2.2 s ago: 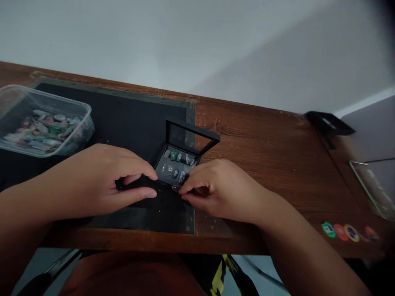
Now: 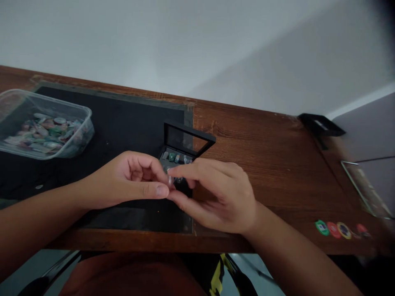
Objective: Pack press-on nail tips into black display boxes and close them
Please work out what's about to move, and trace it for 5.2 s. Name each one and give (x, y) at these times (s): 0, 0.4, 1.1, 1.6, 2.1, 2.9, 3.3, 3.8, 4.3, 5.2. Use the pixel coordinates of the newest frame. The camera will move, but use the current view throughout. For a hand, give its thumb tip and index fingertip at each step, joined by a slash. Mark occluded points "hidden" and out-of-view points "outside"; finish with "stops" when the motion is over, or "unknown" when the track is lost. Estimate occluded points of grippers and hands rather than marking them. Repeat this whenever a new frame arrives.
black display box with nail tips: (178, 156) (178, 156) (178, 156) (178, 167) (173, 172) (169, 176) (170, 176) (171, 167) (155, 139) outside
press-on nail tip: (171, 181) (188, 177) (186, 177) (186, 181) hidden hidden hidden hidden hidden hidden
left hand: (175, 191)/(167, 188) (151, 145)/(147, 129) (164, 152)/(158, 111) (164, 142)/(167, 125) (158, 174)/(163, 130) (163, 204)/(166, 153) (163, 205)/(168, 154) (163, 191)/(168, 140) (157, 164)/(153, 110) outside
right hand: (169, 191)/(170, 179) (191, 183)/(190, 176) (185, 182)/(189, 173) (207, 128)/(200, 144) (186, 192)/(199, 194) (179, 204)/(178, 158) (180, 206)/(169, 148) (179, 191)/(169, 138) (175, 178)/(199, 121) (181, 175)/(187, 141)

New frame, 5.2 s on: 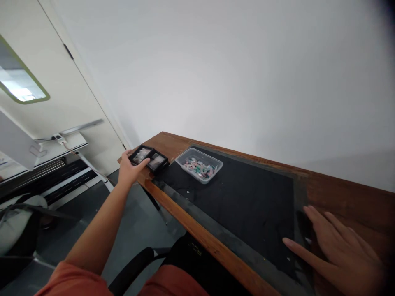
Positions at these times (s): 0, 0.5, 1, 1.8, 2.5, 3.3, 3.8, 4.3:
black display box with nail tips: (141, 155) (153, 158) (150, 153) (173, 144) stops
stack of empty black display boxes: (157, 162) (157, 162) (157, 162) (157, 162) (162, 159) (165, 154) (165, 156) (165, 158)
left hand: (140, 156)/(134, 151) (152, 159)/(145, 153) (155, 157)/(140, 149) (172, 141)/(169, 138) (160, 166)/(153, 151) (160, 154)/(159, 151) unknown

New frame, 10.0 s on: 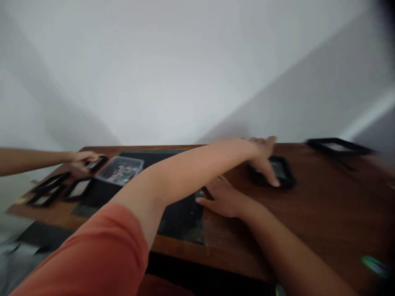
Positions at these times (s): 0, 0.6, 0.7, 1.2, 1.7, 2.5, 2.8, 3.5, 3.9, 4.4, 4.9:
stack of empty black display boxes: (275, 172) hidden hidden hidden (267, 169) stops
empty black display box: (79, 189) (79, 189) (79, 189) (74, 187) (110, 171) (201, 186) (194, 178) (191, 182) stops
left hand: (273, 177)/(271, 149) (70, 181)/(68, 177) (66, 188)/(61, 183) (74, 190)/(63, 186) (119, 188)/(84, 173) (186, 180)/(187, 169) (188, 186)/(179, 161) (196, 198)/(184, 164) (193, 191)/(184, 166) (197, 197)/(190, 172) (197, 199)/(190, 172)
right hand: (195, 200)/(194, 176) (199, 199)/(201, 178) (200, 199)/(200, 178) (201, 200)/(201, 178) (191, 198)/(194, 175) (192, 190)/(194, 173) (200, 183)/(200, 179) (190, 202)/(190, 168) (193, 199)/(189, 175) (198, 203)/(190, 173) (198, 207)/(190, 173)

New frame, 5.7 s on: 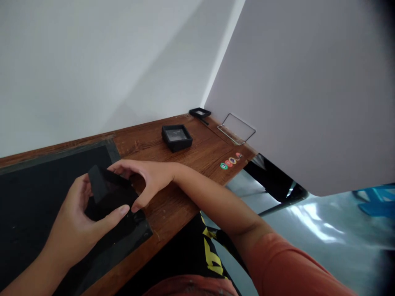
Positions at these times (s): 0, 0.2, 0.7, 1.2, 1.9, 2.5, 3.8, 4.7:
empty black display box: (112, 193) (111, 192) (113, 192) (112, 197) (125, 198) (131, 209) (106, 198) (114, 192)
left hand: (126, 198)/(108, 178) (124, 199)/(109, 177) (131, 203)/(96, 161) (127, 203)/(96, 175) (128, 208)/(113, 178) (135, 215)/(106, 186) unknown
right hand: (130, 213)/(106, 178) (129, 211)/(105, 177) (131, 209)/(107, 178) (132, 216)/(101, 187) (136, 223)/(104, 195) (159, 228)/(108, 189) (121, 219)/(98, 159) (132, 220)/(103, 175)

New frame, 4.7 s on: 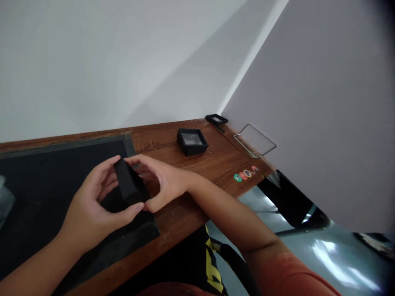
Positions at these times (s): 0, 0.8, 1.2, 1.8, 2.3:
empty black display box: (131, 185) (141, 182) (139, 186) (139, 188) (133, 184)
left hand: (140, 198)/(122, 159) (147, 204)/(133, 168) (150, 212)/(127, 157) (151, 222)/(131, 161) (144, 201)/(124, 160)
right hand: (145, 216)/(123, 168) (154, 211)/(132, 169) (155, 223)/(132, 170) (157, 232)/(139, 174) (145, 212)/(126, 161)

